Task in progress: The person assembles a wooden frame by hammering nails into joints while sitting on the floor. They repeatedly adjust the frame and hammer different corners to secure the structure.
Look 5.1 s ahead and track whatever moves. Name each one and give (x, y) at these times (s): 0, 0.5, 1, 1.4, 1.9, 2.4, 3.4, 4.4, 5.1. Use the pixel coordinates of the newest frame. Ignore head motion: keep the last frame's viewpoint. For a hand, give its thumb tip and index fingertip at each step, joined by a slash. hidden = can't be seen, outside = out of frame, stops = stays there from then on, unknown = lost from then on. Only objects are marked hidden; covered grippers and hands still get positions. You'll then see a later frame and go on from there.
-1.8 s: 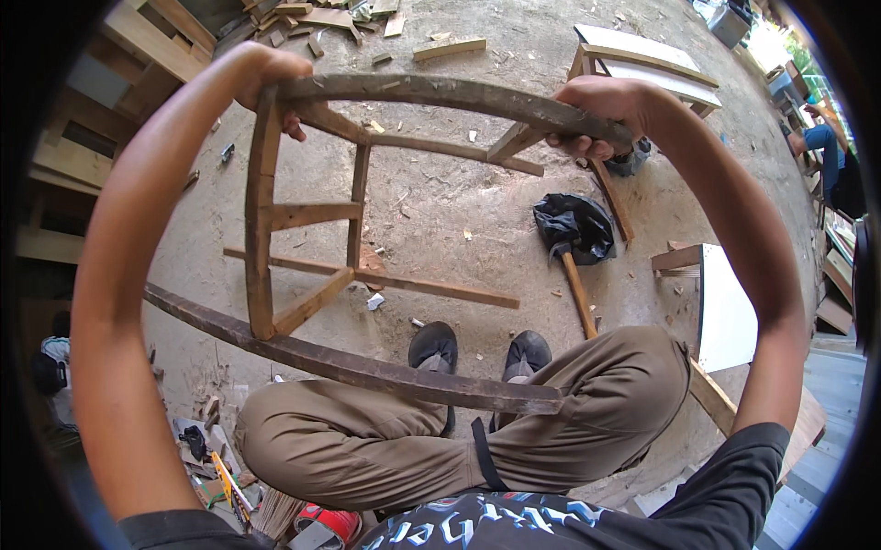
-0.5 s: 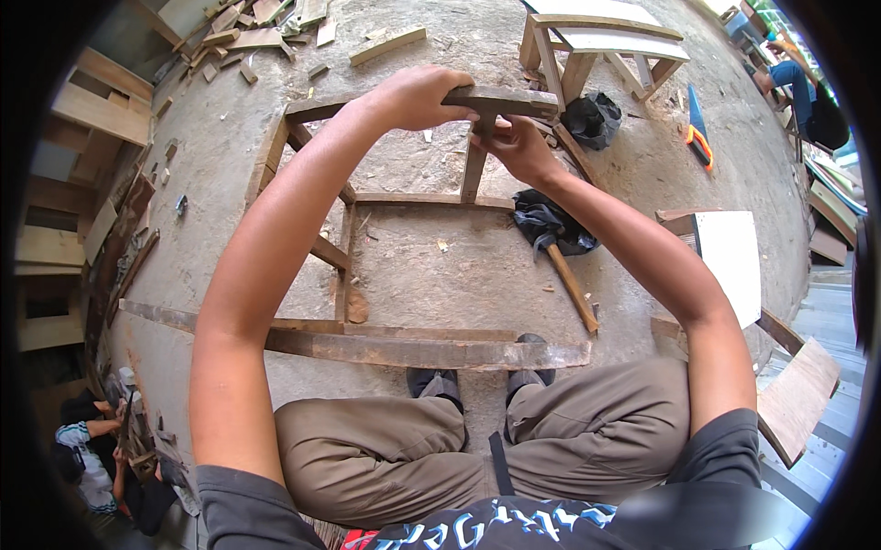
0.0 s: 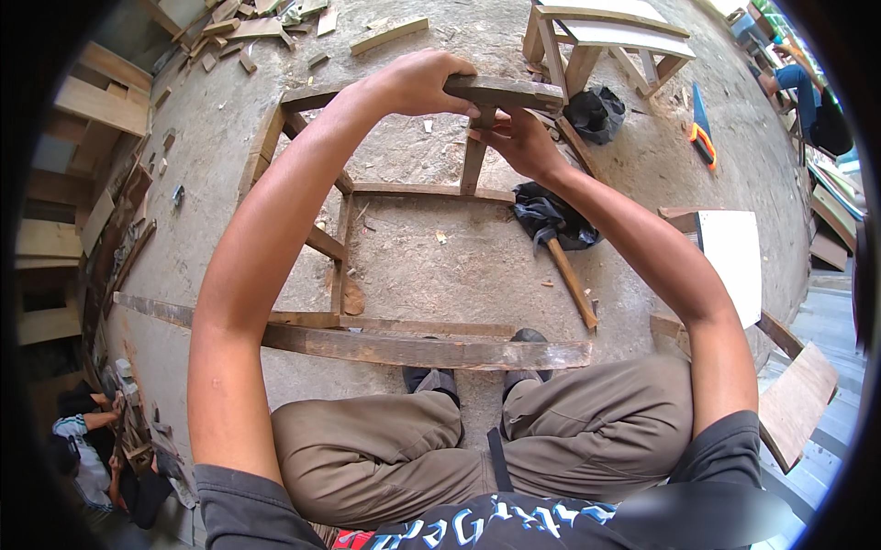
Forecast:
right hand: (473, 133)/(478, 103) (470, 131)/(478, 102) (472, 130)/(478, 105) (473, 135)/(477, 106) (471, 129)/(475, 98) (467, 128)/(472, 99) (512, 181)/(517, 156) (464, 149)/(480, 120) (467, 134)/(470, 112)

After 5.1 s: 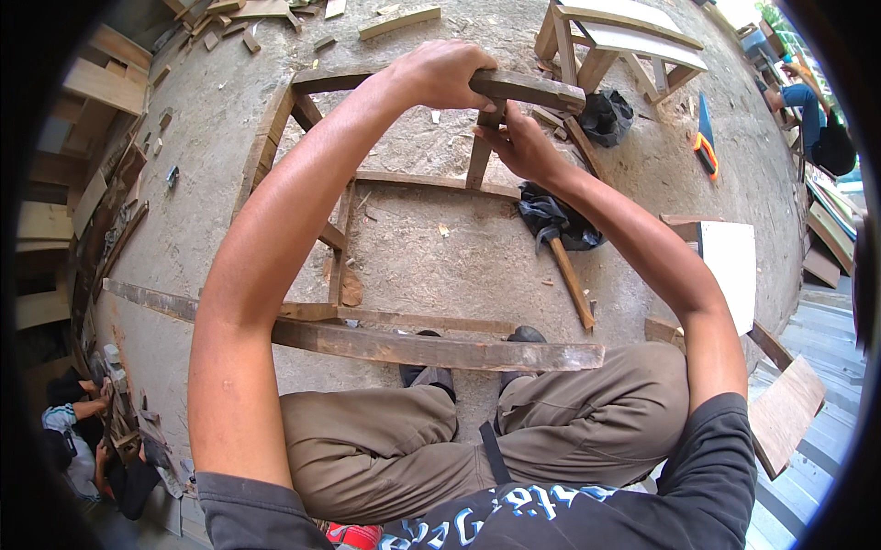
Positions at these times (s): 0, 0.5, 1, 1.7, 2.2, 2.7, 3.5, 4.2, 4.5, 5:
wooden chair frame: (369, 216) (374, 211) (388, 204) (384, 207) (371, 213) stops
small metal nail: hidden hidden hidden hidden hidden (557, 57) (534, 49) (524, 56) stops
right hand: (480, 128)/(485, 106) (537, 178)/(545, 171) (569, 215)/(564, 209) (570, 229)/(574, 230) (585, 191)/(577, 185) (568, 65)/(551, 49) (530, 46)/(522, 35) (515, 56)/(518, 48) stops

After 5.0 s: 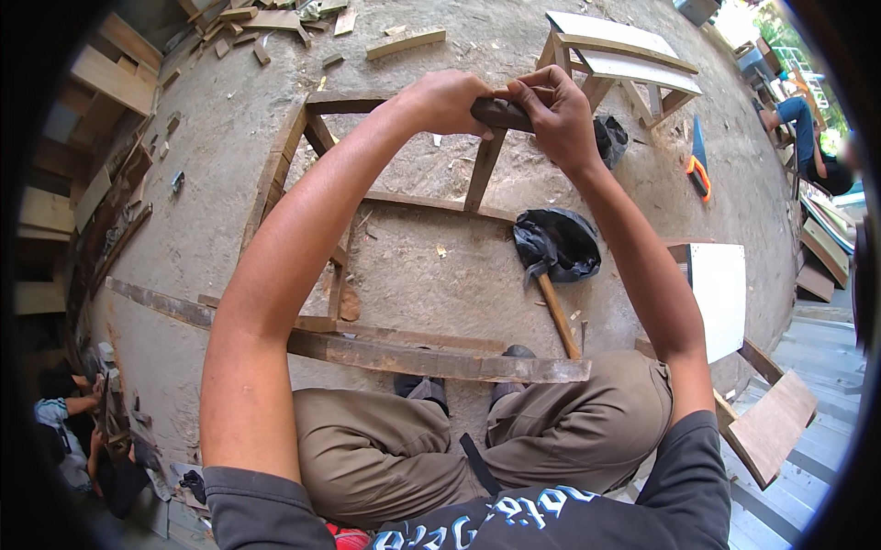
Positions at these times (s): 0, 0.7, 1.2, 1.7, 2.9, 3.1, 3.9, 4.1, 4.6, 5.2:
claw hammer with wooden handle: (555, 305) (555, 305) (555, 305) (555, 305) (555, 305) (550, 299) (589, 97) (582, 98) stops
small metal nail: (526, 87) (506, 97) stops
left hand: (486, 136)/(496, 101) (487, 138)/(482, 111) (486, 135)/(479, 109) (487, 137)/(483, 108) (511, 105)/(510, 94) stops
right hand: (513, 84)/(516, 85) (508, 83)/(512, 84) (508, 86)/(510, 87) (508, 86)/(510, 85) (543, 276)/(553, 267) (548, 317)/(560, 303) (619, 138)/(616, 159) (610, 122)/(612, 142) (604, 117)/(609, 135) (602, 123)/(608, 137)

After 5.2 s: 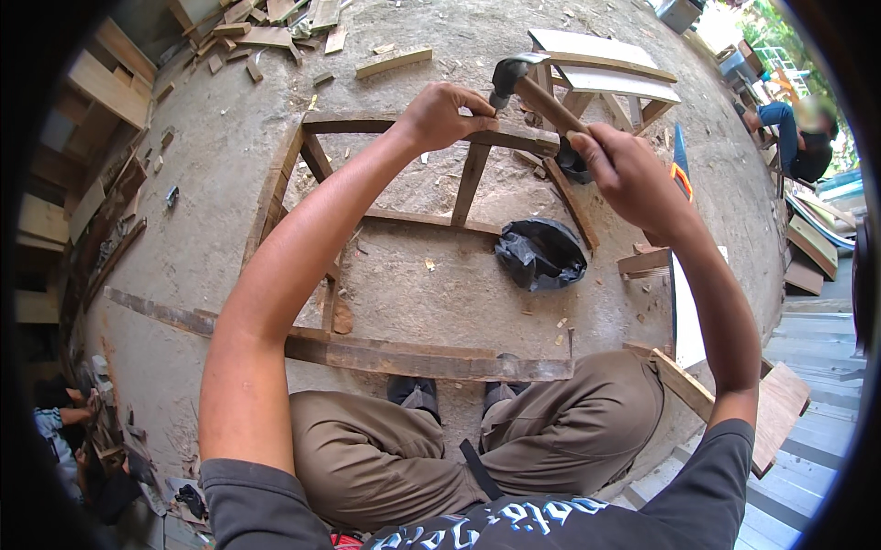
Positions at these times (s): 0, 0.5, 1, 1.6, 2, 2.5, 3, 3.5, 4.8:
wooden chair frame: (366, 243) (370, 240) (351, 235) (345, 235) (345, 240) (346, 237) (346, 237) (346, 245) (346, 249)
claw hammer with wooden handle: (556, 113) (574, 107) (575, 93) (549, 90) (552, 74) (542, 97) (560, 101) (565, 148) (569, 82)
left hand: (493, 126)/(492, 116) (487, 161)/(467, 138) (498, 175)/(469, 159) (506, 157)/(490, 157) (498, 160)/(481, 160) (497, 162)/(484, 162) (495, 185)/(485, 163) (477, 192)/(474, 173) (480, 188)/(458, 174)
right hand: (578, 137)/(585, 150) (587, 146)/(580, 154) (576, 173)/(579, 165) (559, 166)/(557, 181) (560, 158)/(554, 168) (556, 170)/(551, 176) (563, 178)/(557, 181) (565, 214)/(560, 217) (560, 165)/(559, 165)

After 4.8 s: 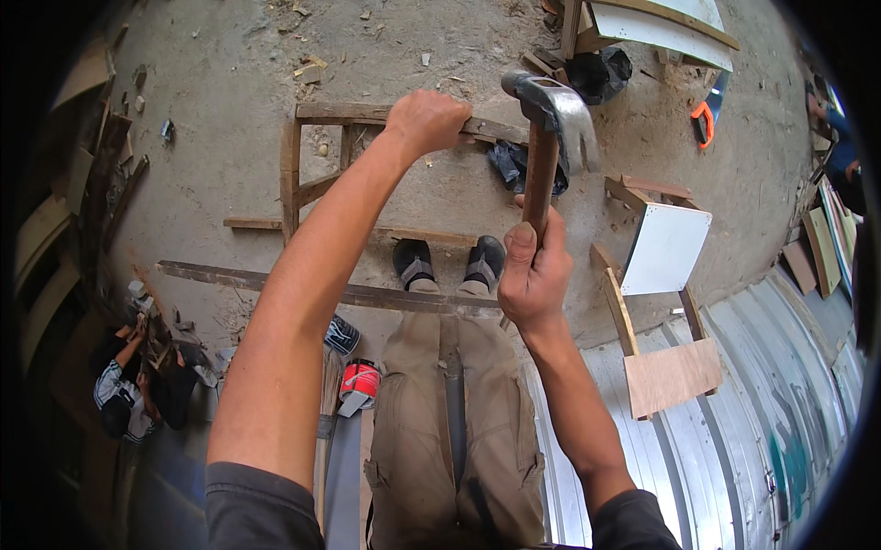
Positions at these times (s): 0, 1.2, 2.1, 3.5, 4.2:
claw hammer with wooden handle: (541, 168) (533, 169) (528, 182) (545, 144) (542, 159)
left hand: (470, 140)/(452, 120) (471, 139)/(451, 120) (433, 121)/(429, 118) stops
right hand: (512, 223)/(522, 198) (518, 218)/(521, 206) (515, 235)/(509, 237) (521, 215)/(516, 227) (508, 228)/(505, 234)

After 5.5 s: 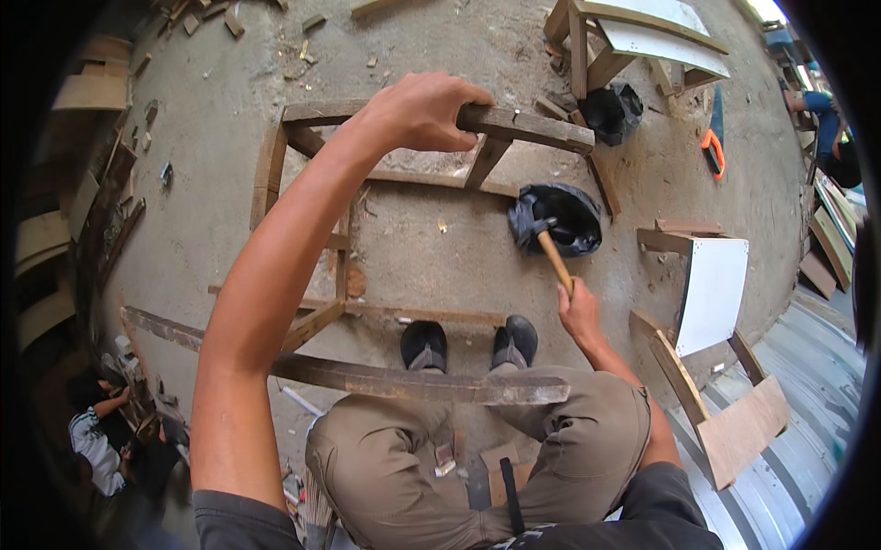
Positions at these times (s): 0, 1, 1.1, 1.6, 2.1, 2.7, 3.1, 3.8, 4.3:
wooden chair frame: (361, 234) (365, 216) (366, 213) (370, 212) (373, 209) (366, 222) stops
claw hammer with wooden handle: (555, 258) (546, 272) (546, 272) (546, 272) (546, 272) (546, 254) (587, 258) (676, 122) (589, 157)
left hand: (474, 140)/(476, 106) (498, 127)/(467, 102) (492, 127)/(466, 102) (489, 128)/(468, 104) (496, 134)/(475, 104) (469, 124)/(458, 102) (456, 113)/(450, 99) stops
right hand: (559, 287)/(572, 278) (470, 129)/(487, 134) (470, 127)/(487, 130) (473, 131)/(480, 125) (472, 130)/(487, 124) (547, 277)/(562, 260) (600, 282)/(591, 276) (643, 176)/(636, 183) (611, 180)/(620, 198)

